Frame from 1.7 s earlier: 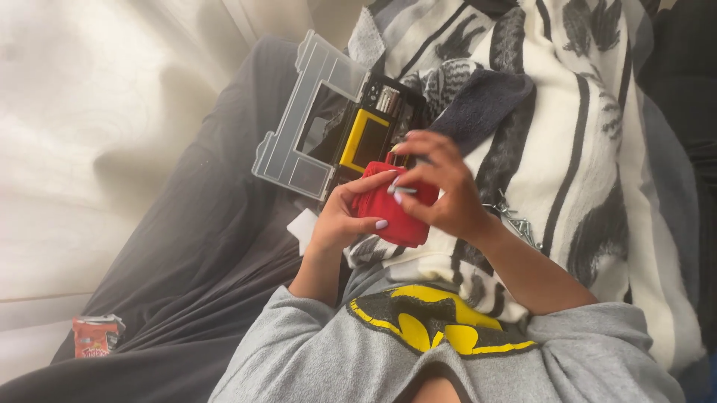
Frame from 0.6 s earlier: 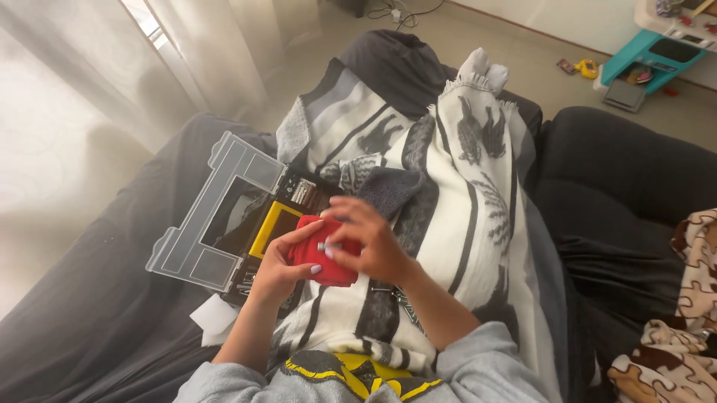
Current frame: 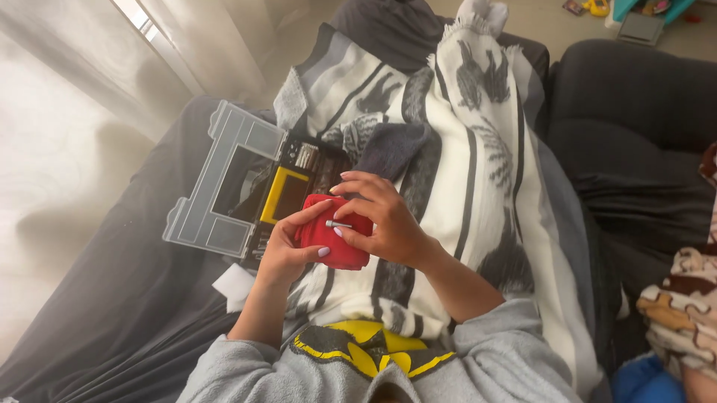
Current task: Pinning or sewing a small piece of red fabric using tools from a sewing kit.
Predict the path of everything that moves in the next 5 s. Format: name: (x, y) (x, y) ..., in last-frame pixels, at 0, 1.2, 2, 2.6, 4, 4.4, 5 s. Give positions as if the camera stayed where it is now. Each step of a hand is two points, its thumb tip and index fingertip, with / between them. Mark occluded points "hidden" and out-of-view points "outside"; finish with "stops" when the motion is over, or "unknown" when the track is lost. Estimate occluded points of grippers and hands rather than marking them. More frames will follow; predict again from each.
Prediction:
folded red cloth: (336, 232) (338, 246) (335, 244) (335, 248) (339, 245) stops
small silver bolt: (338, 225) (341, 241) (337, 249) (340, 245) (341, 253) (349, 236) (346, 239)
left hand: (327, 253)/(331, 203) (331, 268)/(333, 216) (325, 266)/(328, 214) (327, 271)/(332, 220) (327, 267)/(332, 217) (333, 272)/(342, 221) (332, 268)/(337, 217)
right hand: (343, 232)/(340, 219) (343, 247)/(342, 236) (342, 257)/(337, 244) (340, 250)/(340, 239) (345, 257)/(335, 251) (349, 242)/(344, 236) (345, 246)/(341, 236)

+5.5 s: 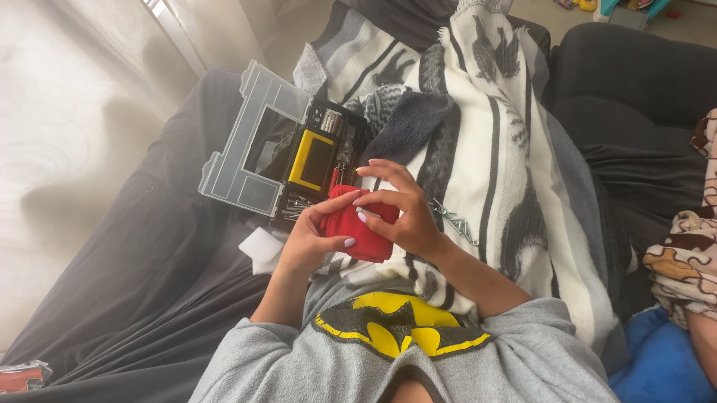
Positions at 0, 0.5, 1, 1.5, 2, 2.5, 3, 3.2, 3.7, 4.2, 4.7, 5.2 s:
small silver bolt: (366, 210) (360, 223) (365, 218) (371, 213) (361, 226) (365, 226) (367, 213) (366, 220) (366, 218) (371, 214) (373, 215) (368, 221)
right hand: (367, 217)/(360, 205) (359, 237)/(352, 222) (362, 226)/(356, 217) (365, 221)/(361, 214) (362, 235)/(358, 230) (360, 231)/(351, 223) (362, 221)/(362, 207) (363, 229)/(360, 222) (360, 228)/(360, 218) (365, 220)/(366, 214) (364, 221)/(366, 216) (360, 224)/(366, 218)

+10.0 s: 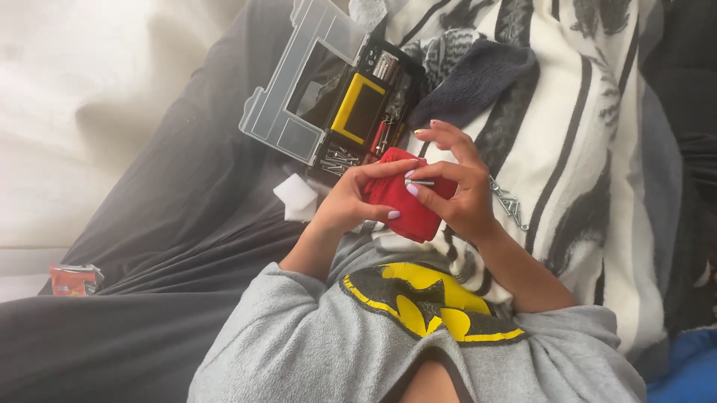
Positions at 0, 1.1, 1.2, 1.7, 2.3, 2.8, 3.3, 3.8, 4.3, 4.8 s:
small silver bolt: (419, 182) (404, 190) (403, 191) (404, 176) (399, 201) (398, 201) (399, 199) (409, 184) stops
left hand: (393, 221)/(414, 164) (386, 210)/(401, 153) (386, 211)/(402, 154) (390, 212)/(404, 154) (388, 211)/(403, 155) (388, 209)/(405, 156) stops
right hand: (411, 190)/(412, 181) (415, 197)/(414, 186) (418, 205)/(409, 191) (413, 194)/(409, 172) (412, 207)/(405, 193) (401, 219)/(403, 193) (406, 205)/(403, 192) (418, 190)/(423, 179) (420, 188)/(424, 186) (419, 192)/(421, 193)

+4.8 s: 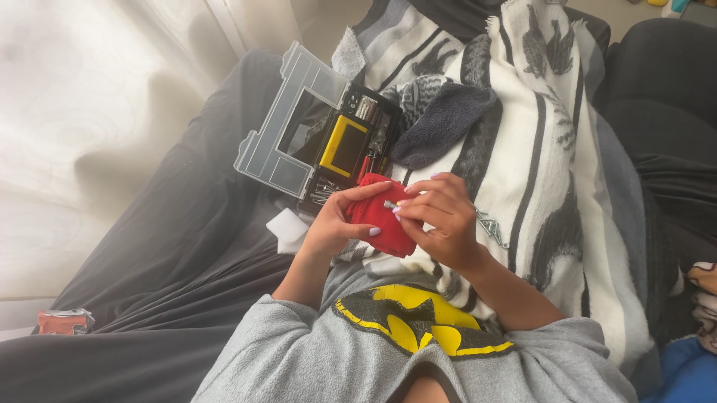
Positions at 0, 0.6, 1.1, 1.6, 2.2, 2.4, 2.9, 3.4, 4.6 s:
small silver bolt: (392, 206) (387, 222) (386, 221) (386, 221) (391, 209) (387, 213) (388, 221) (397, 202) (397, 203)
right hand: (400, 213)/(402, 214) (395, 228)/(397, 232) (396, 226)/(398, 230) (396, 226)/(397, 228) (399, 217)/(400, 218) (391, 226)/(396, 221) (392, 224)/(391, 216) (403, 206)/(402, 202) (403, 209)/(404, 206)

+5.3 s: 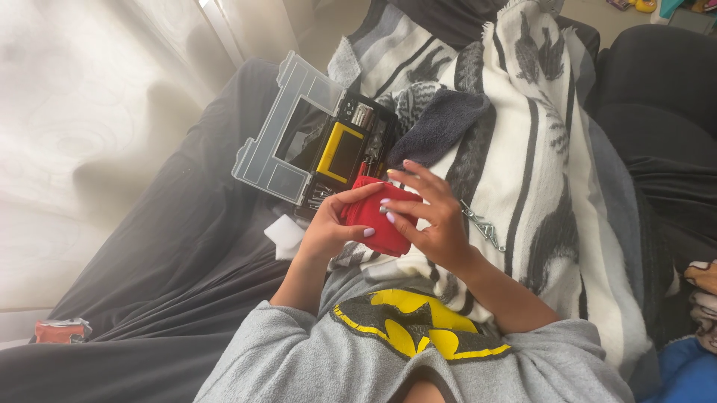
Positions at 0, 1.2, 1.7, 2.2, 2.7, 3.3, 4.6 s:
right hand: (392, 217)/(385, 205) (389, 224)/(384, 215) (392, 217)/(390, 206) (391, 219)/(384, 207) (391, 220)/(384, 207) (395, 218)/(387, 207) (389, 229)/(379, 219)

